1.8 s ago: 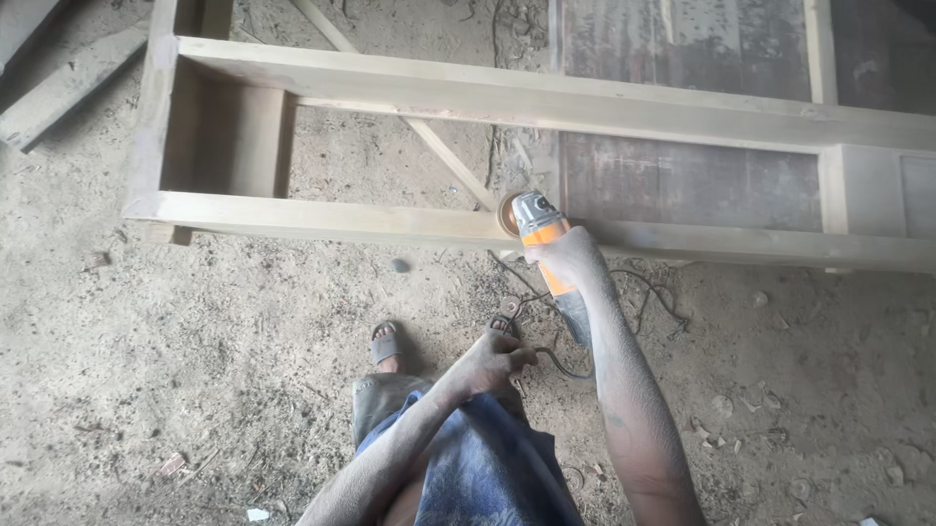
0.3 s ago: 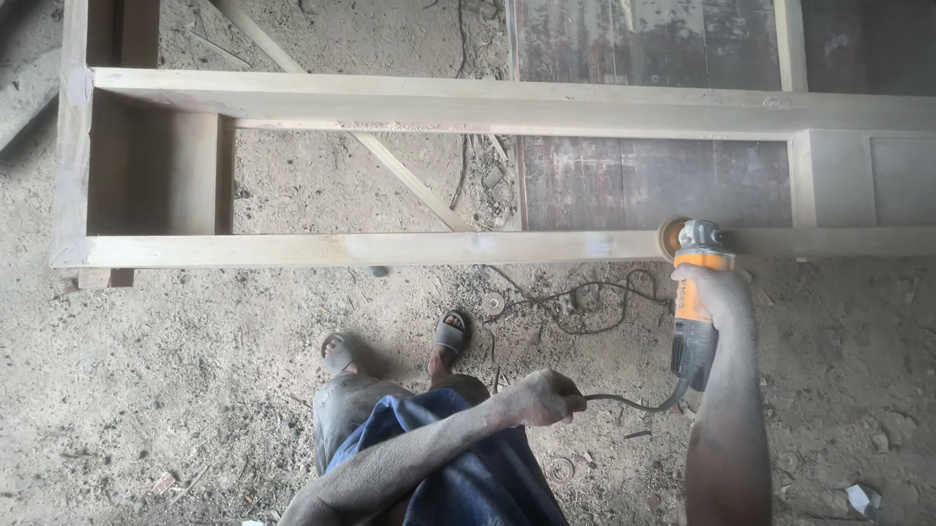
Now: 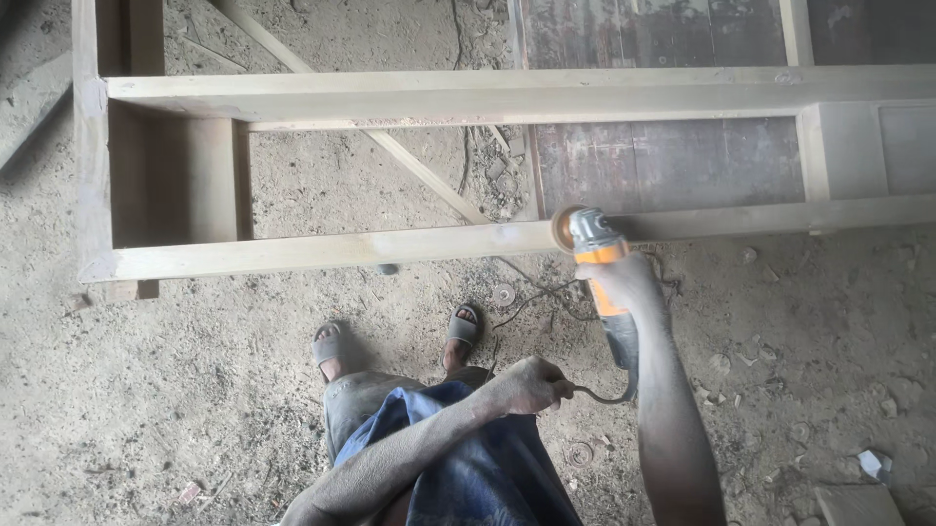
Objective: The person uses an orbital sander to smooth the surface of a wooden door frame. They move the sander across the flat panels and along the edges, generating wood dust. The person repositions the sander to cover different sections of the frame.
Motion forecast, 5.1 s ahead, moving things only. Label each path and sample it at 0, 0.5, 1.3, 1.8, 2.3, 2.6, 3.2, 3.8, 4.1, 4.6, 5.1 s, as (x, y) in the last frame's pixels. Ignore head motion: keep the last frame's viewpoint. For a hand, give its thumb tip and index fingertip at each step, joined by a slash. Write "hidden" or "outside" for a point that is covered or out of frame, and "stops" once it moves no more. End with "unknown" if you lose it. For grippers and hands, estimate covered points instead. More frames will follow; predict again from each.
orange and grey corded sander: (601, 263) (349, 270) (453, 274) (550, 258) (271, 272) (148, 282) (65, 288) (78, 285) (82, 292) (101, 289) (252, 283)
left hand: (570, 388)/(568, 397) (331, 409)/(345, 413) (388, 421)/(392, 423) (411, 404)/(419, 406) (223, 403)/(237, 407) (111, 339)/(151, 363) (2, 290)/(67, 327) (19, 291)/(82, 330) (21, 298)/(88, 329) (48, 293)/(115, 327) (198, 277)/(246, 314)
right hand: (582, 278)/(601, 271) (328, 292)/(357, 279) (430, 292)/(454, 281) (526, 260)/(539, 258) (246, 296)/(277, 284) (119, 306)/(157, 293) (57, 305)/(105, 301) (65, 308)/(110, 299) (66, 313)/(111, 300) (80, 308)/(129, 300) (250, 301)/(272, 292)

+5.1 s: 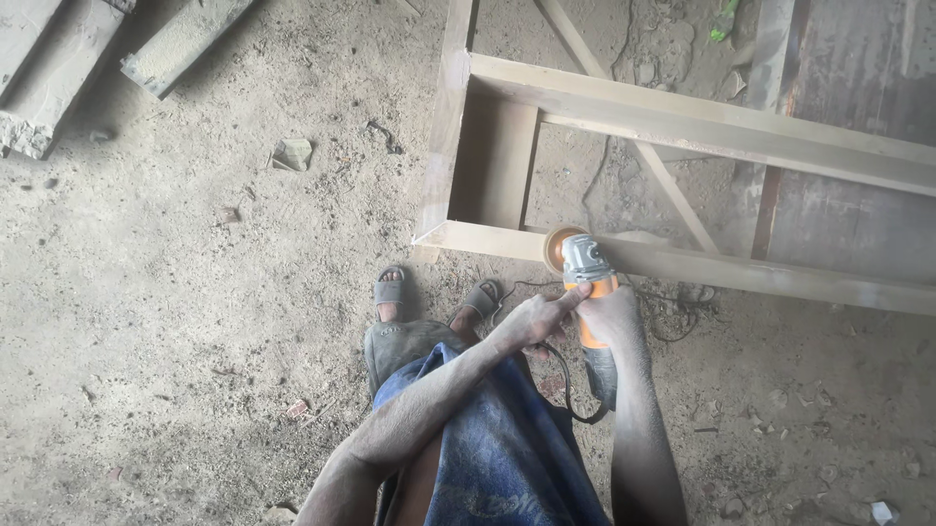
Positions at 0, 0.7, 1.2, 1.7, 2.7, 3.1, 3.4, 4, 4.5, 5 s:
orange and grey corded sander: (591, 291) (813, 310) (767, 229) (525, 103) (504, 75) (481, 121) (467, 165) (481, 86) (468, 147) (488, 50)
left hand: (584, 286)/(568, 313) (673, 390)/(679, 377) (719, 378)/(692, 379) (539, 191)/(541, 217) (521, 145)/(516, 178) (595, 203)/(580, 227) (607, 214)/(590, 238) (601, 194)/(602, 204) (608, 202)/(608, 213) (603, 153)/(603, 169)
right hand: (578, 304)/(586, 297) (789, 313)/(795, 313) (741, 240)/(744, 222) (512, 130)/(521, 125) (488, 94)/(505, 92) (479, 145)/(487, 119) (474, 190)/(480, 155) (482, 116)/(496, 87) (477, 175)/(486, 139) (491, 80)/(501, 56)

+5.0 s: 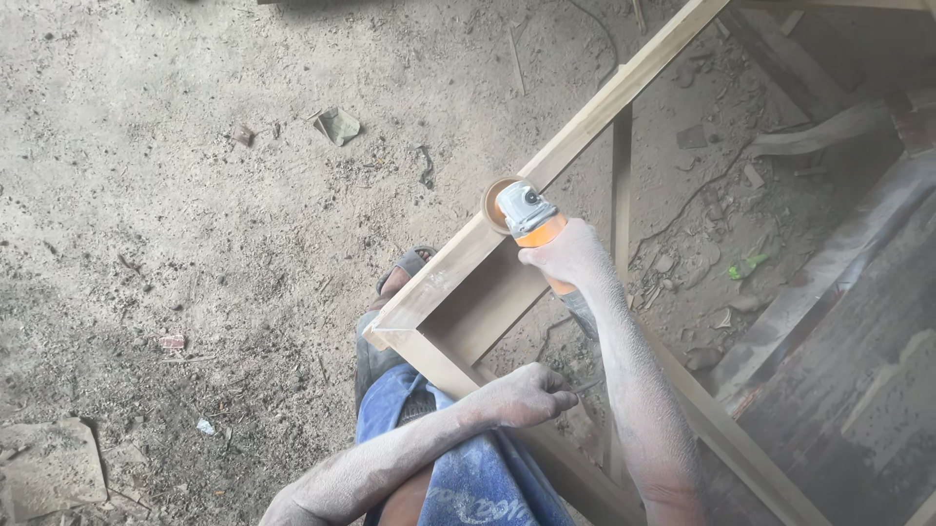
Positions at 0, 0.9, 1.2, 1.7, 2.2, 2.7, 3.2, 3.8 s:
orange and grey corded sander: (541, 234) (545, 241) (564, 222) (546, 233) (482, 308) (498, 293) (543, 237) (492, 284)
left hand: (571, 399)/(564, 404) (572, 398)/(569, 402) (572, 396)/(568, 396) (573, 397)/(570, 399) (557, 437)/(552, 440) (561, 435)/(546, 444) (563, 397)/(547, 408) (559, 419)/(547, 426)
right hand: (526, 262)/(549, 243) (530, 268)/(557, 245) (543, 251)/(568, 232) (529, 260)/(555, 240) (471, 340)/(498, 312) (487, 324)/(514, 296) (526, 265)/(551, 246) (478, 315)/(508, 287)

